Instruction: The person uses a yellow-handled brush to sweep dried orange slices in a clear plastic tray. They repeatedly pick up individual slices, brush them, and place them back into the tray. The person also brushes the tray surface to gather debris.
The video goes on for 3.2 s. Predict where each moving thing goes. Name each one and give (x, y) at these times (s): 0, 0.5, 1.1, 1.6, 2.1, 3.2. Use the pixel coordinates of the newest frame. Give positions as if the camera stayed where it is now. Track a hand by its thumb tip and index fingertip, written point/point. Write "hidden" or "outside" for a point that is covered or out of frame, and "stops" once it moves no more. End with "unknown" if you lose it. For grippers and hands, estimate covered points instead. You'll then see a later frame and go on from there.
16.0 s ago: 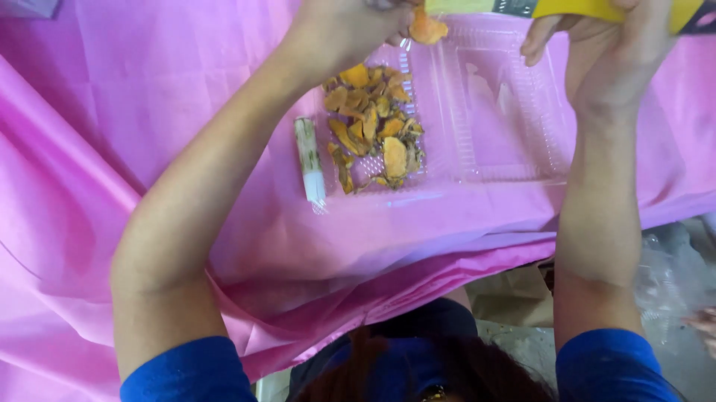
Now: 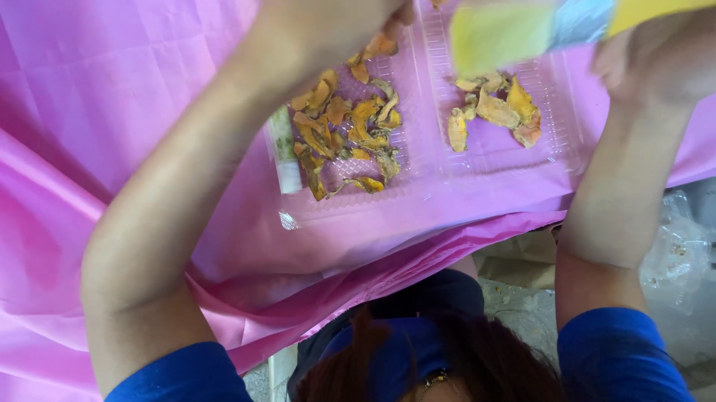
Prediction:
yellow-handled brush: (582, 20) (576, 10) (511, 5) outside (518, 35) (525, 25)
pale oval dried slice: (436, 3) (471, 71) stops
small dried orange slice: (380, 46) (376, 42) (384, 22) (393, 1) hidden (454, 71)
left hand: outside/(476, 11) (377, 58)/(374, 31) outside/(395, 5) outside/(394, 18) (375, 10)/(398, 29) (305, 103)/(296, 88)
right hand: (639, 50)/(648, 36) (682, 27)/(605, 57) outside/(546, 1) outside outside/(558, 15) (672, 8)/(552, 24)

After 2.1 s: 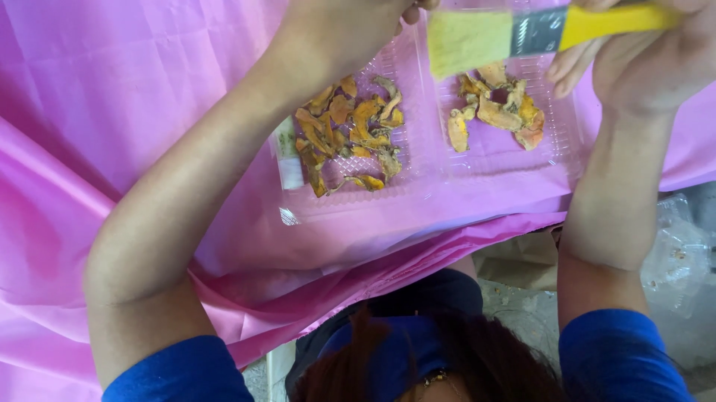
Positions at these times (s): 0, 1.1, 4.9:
yellow-handled brush: (539, 31) (547, 21) (574, 9)
left hand: (396, 1)/(418, 21) (320, 96)/(311, 80) (364, 58)/(354, 40)
right hand: outside/(581, 11) (704, 5)/(573, 21) (695, 0)/(588, 31)

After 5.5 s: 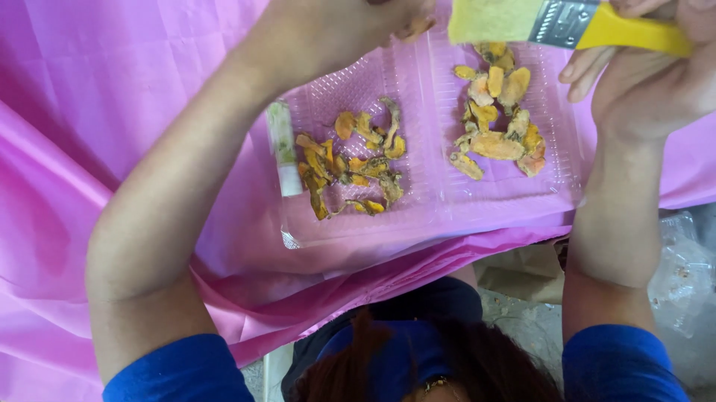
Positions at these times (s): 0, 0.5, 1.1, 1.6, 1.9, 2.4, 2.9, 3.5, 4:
yellow-handled brush: (563, 22) (557, 12) (583, 82) (615, 32) (578, 21) outside outside (587, 7) (636, 18)
curved dried orange slice: (417, 25) (437, 16) (455, 23) (476, 102) stops
dried orange slice: (367, 128) (367, 128) (367, 128) (365, 128) (433, 13) outside outside outside (474, 11)
left hand: (419, 4)/(402, 24) (414, 3)/(433, 13) (419, 24)/(423, 32) (349, 123)/(351, 109) (403, 10)/(410, 40) outside outside outside/(459, 5) (444, 3)/(456, 27)
right hand: (700, 12)/(619, 17) (691, 26)/(599, 28) (662, 25)/(656, 41) (705, 43)/(641, 73) (715, 18)/(634, 20) outside/(640, 3) outside/(628, 8) outside/(610, 24) (713, 19)/(652, 80)

